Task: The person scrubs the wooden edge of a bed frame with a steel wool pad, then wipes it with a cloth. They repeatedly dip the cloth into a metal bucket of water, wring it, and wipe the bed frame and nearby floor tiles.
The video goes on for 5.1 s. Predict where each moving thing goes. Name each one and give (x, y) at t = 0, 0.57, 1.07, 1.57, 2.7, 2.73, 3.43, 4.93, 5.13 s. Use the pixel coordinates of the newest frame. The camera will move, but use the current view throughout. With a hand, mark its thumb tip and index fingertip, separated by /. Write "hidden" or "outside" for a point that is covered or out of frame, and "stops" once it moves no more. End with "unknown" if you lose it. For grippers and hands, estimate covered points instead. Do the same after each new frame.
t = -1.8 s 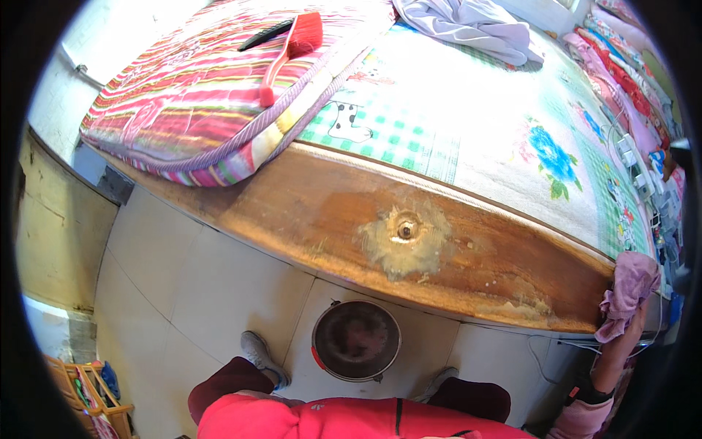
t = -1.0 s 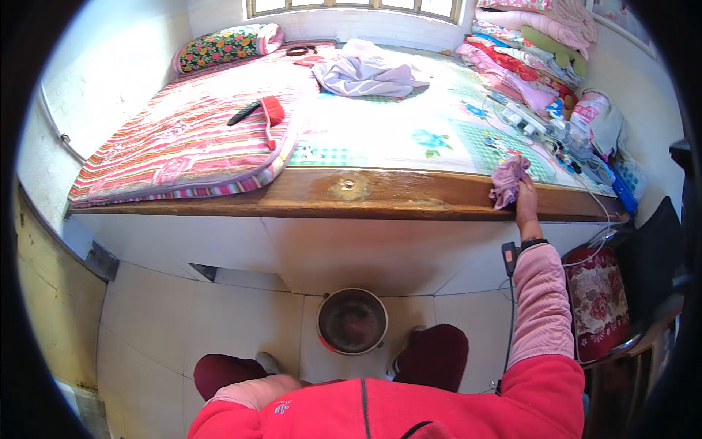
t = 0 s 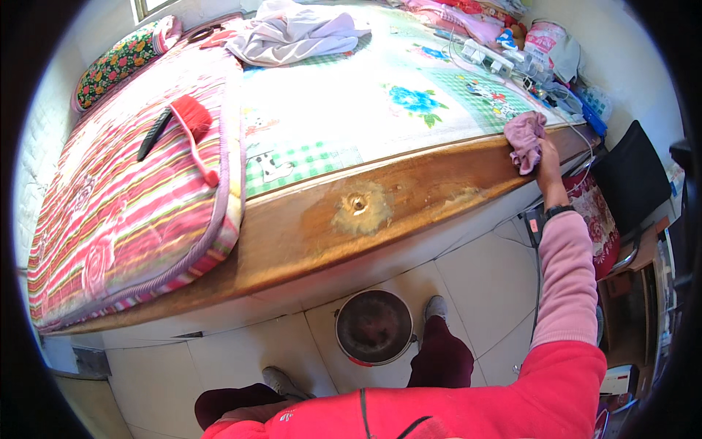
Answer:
pink cleaning cloth: (524, 139) (518, 140) (520, 141) (552, 217) (471, 150) (463, 152) (425, 164) (410, 191) (411, 191)
left hand: (327, 341)/(323, 337) (326, 339)/(320, 335) (321, 347)/(316, 342) (269, 312)/(276, 285) (253, 236)/(245, 208) (254, 236)/(246, 208) (260, 231)/(253, 202) (238, 242)/(237, 203) (210, 255)/(211, 214)
right hand: (538, 137)/(527, 127) (534, 138)/(524, 133) (533, 138)/(524, 130) (567, 212)/(555, 195) (477, 161)/(477, 145) (466, 164)/(465, 147) (417, 167)/(415, 154) (412, 202)/(407, 182) (412, 206)/(411, 181)

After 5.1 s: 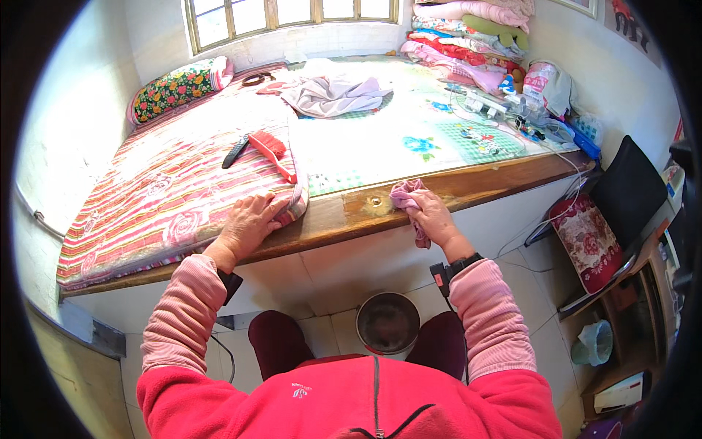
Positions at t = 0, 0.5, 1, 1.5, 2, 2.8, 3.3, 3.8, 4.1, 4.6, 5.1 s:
pink cleaning cloth: (408, 200) (410, 198) (369, 191) (368, 196) (376, 206) (418, 193) (390, 203) (424, 203) (440, 198) (334, 197) (423, 191)
left hand: (278, 227)/(286, 199) (279, 234)/(291, 210) (267, 229)/(272, 194) (266, 231)/(272, 194) (265, 230)/(271, 194) (265, 231)/(271, 194) (264, 231)/(268, 196) (264, 231)/(268, 194) (264, 231)/(267, 195) (265, 231)/(268, 196) (258, 234)/(263, 198)
right hand: (408, 209)/(408, 194) (412, 210)/(412, 195) (369, 200)/(365, 190) (368, 198)/(360, 190) (384, 217)/(373, 204) (417, 194)/(413, 182) (400, 211)/(396, 200) (427, 214)/(428, 201) (447, 198)/(444, 190) (337, 207)/(330, 199) (426, 192)/(425, 185)

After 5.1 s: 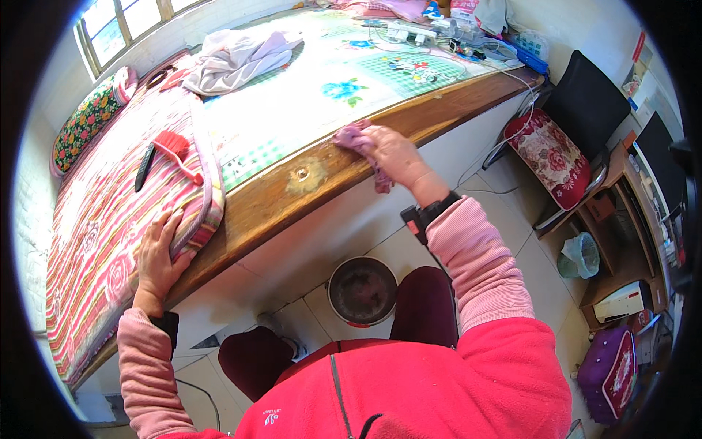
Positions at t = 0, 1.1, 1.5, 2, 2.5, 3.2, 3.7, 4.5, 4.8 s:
pink cleaning cloth: (358, 143) (422, 101) (310, 159) (371, 199) (344, 244) (343, 286) (353, 263) (366, 275) (382, 263)
left hand: (188, 256)/(177, 214) (187, 259)/(175, 216) (185, 252)/(175, 213) (187, 248)/(175, 210) (340, 280)/(331, 258) (314, 256)/(330, 270) (339, 264)/(334, 255) (346, 279)/(366, 242) (282, 238)/(302, 205)
right hand: (361, 144)/(358, 135) (423, 110)/(416, 102) (319, 166)/(316, 154) (397, 202)/(375, 185) (358, 244)/(341, 225) (357, 289)/(341, 261) (360, 272)/(351, 266) (367, 269)/(344, 265) (384, 254)/(362, 250)

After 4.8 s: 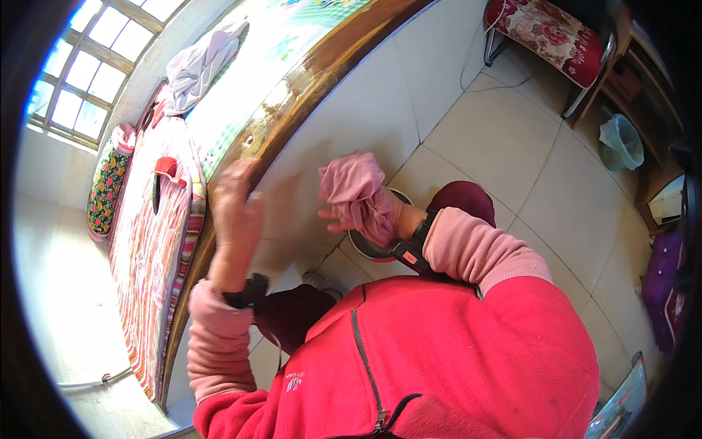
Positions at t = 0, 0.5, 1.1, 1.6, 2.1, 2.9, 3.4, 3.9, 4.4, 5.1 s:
pink cleaning cloth: (356, 192) (483, 79) (443, 138) (427, 116) (409, 129) (355, 145) (380, 98) (321, 135) (402, 55) (272, 214)
left hand: (248, 201)/(250, 167) (189, 213)/(180, 203) (182, 222)/(173, 212) (179, 219)/(167, 210) (183, 248)/(169, 231) (174, 225)/(171, 215) (174, 223)/(171, 215) (181, 222)/(171, 212) (187, 217)/(178, 209) (206, 196)/(187, 191)
right hand: (353, 183)/(333, 186) (479, 77)/(469, 70) (455, 128)/(446, 129) (418, 121)/(420, 118) (405, 135)/(413, 129) (372, 145)/(367, 138) (375, 110)/(382, 100) (330, 141)/(326, 128) (393, 56)/(402, 56) (266, 212)/(268, 188)

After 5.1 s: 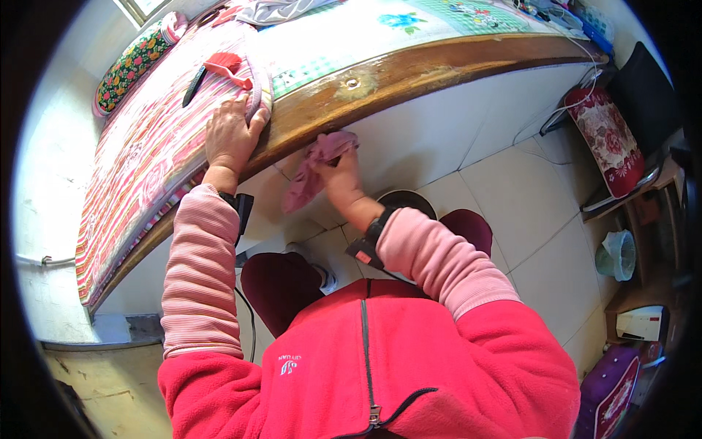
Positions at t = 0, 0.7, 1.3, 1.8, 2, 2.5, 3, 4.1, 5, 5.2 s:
pink cleaning cloth: (318, 165) (294, 179) (405, 147) (369, 161) (434, 136) (503, 168) (493, 204) (516, 271) (501, 249) (460, 231)
left hand: (264, 111)/(243, 96) (266, 111)/(245, 95) (267, 109)/(245, 94) (263, 112)/(242, 95) (259, 115)/(240, 97) (226, 124)/(216, 111) (186, 131)/(179, 125) (179, 125)/(179, 126) (191, 124)/(186, 123) (187, 128)/(185, 130)
right hand: (314, 160)/(327, 137) (292, 170)/(309, 147) (401, 143)/(414, 136) (377, 149)/(383, 139) (442, 129)/(447, 123) (506, 163)/(513, 162) (489, 220)/(498, 211) (497, 273)/(514, 272) (495, 243)/(496, 247) (455, 241)/(455, 232)

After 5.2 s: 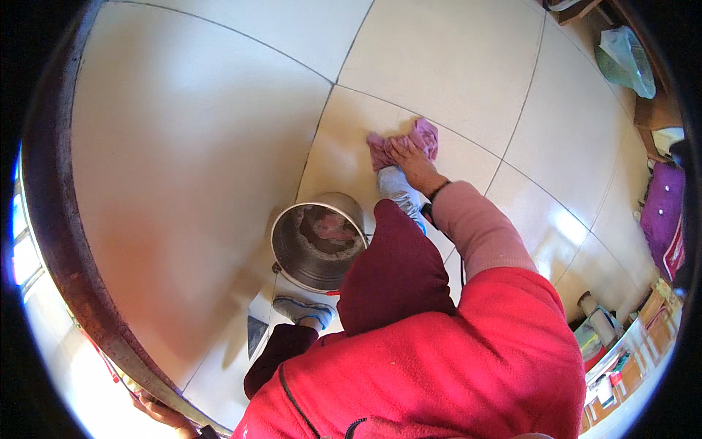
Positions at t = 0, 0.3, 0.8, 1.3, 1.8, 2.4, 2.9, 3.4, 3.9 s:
pink cleaning cloth: (403, 144) (504, 176) (452, 176) (337, 155) (385, 99) (307, 161) (333, 103) (316, 175) (316, 175)
left hand: (144, 406)/(140, 385) (144, 405)/(135, 387) (140, 402)/(132, 387) (140, 400)/(135, 389) (142, 406)/(135, 390) (145, 407)/(132, 390) (144, 406)/(130, 390) (155, 375)/(135, 371) (322, 383)/(322, 378)
right hand: (406, 161)/(397, 148) (502, 179)/(505, 172) (445, 185)/(451, 177) (333, 170)/(328, 161) (392, 109)/(394, 96) (311, 132)/(315, 128) (327, 103)/(326, 99) (348, 158)/(337, 150) (123, 378)/(99, 374)

